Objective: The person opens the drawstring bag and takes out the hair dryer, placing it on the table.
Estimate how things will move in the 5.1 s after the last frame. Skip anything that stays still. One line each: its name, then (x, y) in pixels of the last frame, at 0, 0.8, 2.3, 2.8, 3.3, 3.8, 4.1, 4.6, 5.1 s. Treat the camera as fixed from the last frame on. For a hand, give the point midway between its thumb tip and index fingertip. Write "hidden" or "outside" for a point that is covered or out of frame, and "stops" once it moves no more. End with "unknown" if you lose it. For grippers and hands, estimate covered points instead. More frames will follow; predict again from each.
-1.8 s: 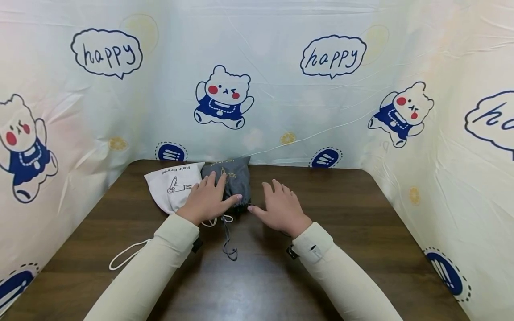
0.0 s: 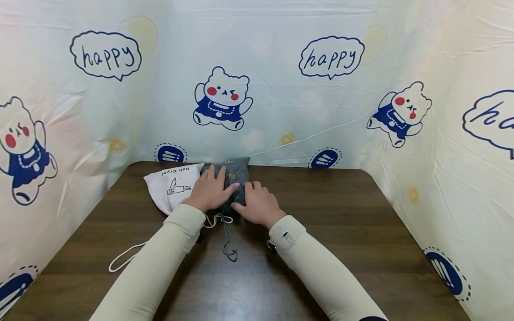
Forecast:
gray drawstring bag: (230, 183) (229, 183) (232, 185) (233, 187) (235, 189) (238, 193) (240, 196) (243, 199) (247, 202)
left hand: (223, 175) (222, 173) (223, 175) (226, 177) (229, 179) (232, 183) (234, 185) (236, 187) (238, 189)
right hand: (232, 193) (227, 190) (229, 197) (233, 201) (237, 204) (241, 209) (243, 212) (245, 216) (249, 220)

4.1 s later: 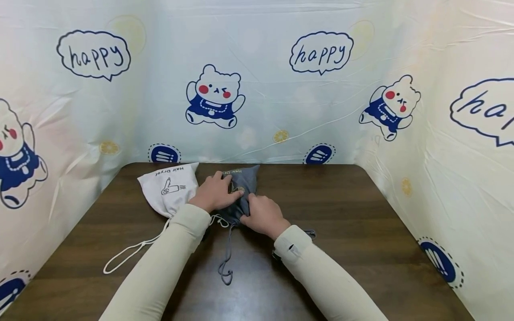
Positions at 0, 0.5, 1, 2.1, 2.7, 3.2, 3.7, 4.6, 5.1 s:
gray drawstring bag: (234, 193) (237, 196) (241, 199) (251, 208) (254, 212) (257, 216) (259, 219) stops
left hand: (228, 184) (230, 185) (232, 187) (240, 197) (242, 201) (245, 205) (247, 208) (248, 212) (250, 211)
right hand: (238, 210) (240, 214) (244, 217) (254, 231) (257, 235) (260, 239) (261, 242) (262, 246) (261, 241)

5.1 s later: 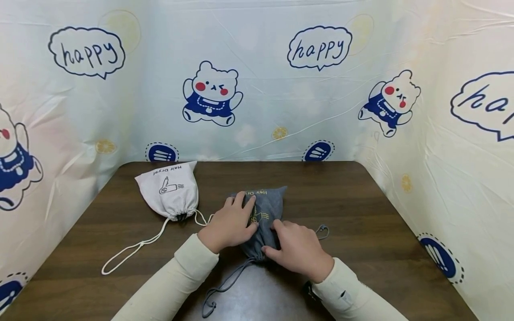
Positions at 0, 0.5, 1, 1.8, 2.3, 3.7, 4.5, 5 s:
gray drawstring bag: (260, 220) (261, 220) (259, 217) (258, 217) (257, 216) (263, 200) stops
left hand: (249, 210) (250, 228) (255, 255) (255, 253) (253, 251) (250, 214) (248, 210) (246, 208)
right hand: (261, 240) (267, 234) (267, 256) (269, 255) (270, 252) (269, 213) (272, 211) (275, 210)

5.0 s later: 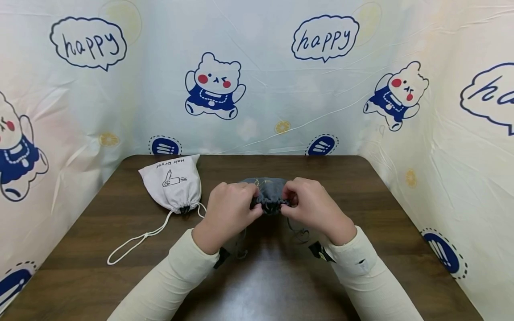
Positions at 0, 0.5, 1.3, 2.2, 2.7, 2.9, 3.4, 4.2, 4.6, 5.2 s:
left hand: (248, 203) (245, 201) (243, 199) (239, 196) (237, 195) (236, 195) (235, 195) (230, 197) stops
right hand: (277, 205) (279, 202) (283, 201) (286, 199) (288, 198) stops

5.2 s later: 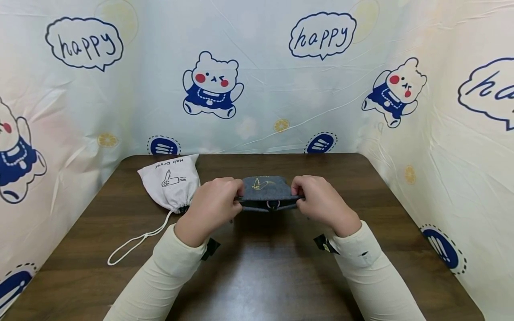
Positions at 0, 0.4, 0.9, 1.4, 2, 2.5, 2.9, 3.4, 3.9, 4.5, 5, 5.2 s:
gray drawstring bag: (266, 192) (266, 191) (266, 195) (265, 201) (264, 209) (264, 213) (267, 217) (266, 216) (268, 218) (267, 217) stops
pink hair dryer: (273, 205) (273, 204) (274, 212) (278, 223) (276, 239) (276, 254) (276, 254) hidden hidden hidden hidden hidden
left hand: (229, 199) (228, 199) (227, 211) (233, 224) (235, 237) (243, 246) (250, 201) (253, 183) (245, 186) (236, 187) (232, 189) (230, 190)
right hand: (291, 197) (293, 197) (294, 203) (296, 211) (295, 227) (291, 240) (282, 269) (277, 270) (281, 265) (292, 249) (298, 239) (296, 235)

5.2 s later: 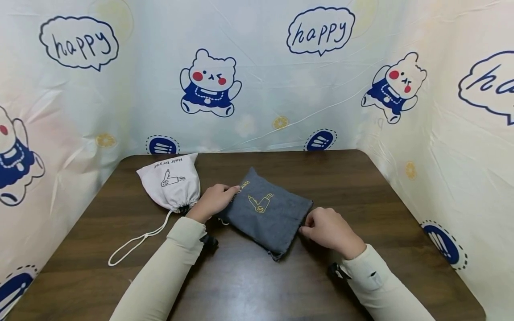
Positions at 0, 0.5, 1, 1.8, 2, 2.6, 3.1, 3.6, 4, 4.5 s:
left hand: (230, 189) (225, 190) (224, 193) (223, 193) (222, 193) (220, 193) (220, 193) (221, 193) (224, 192) (227, 194)
right hand: (296, 233) (294, 232) (296, 231) (302, 232) (304, 232) (307, 232) (309, 233) (312, 233) (312, 234) (302, 228)

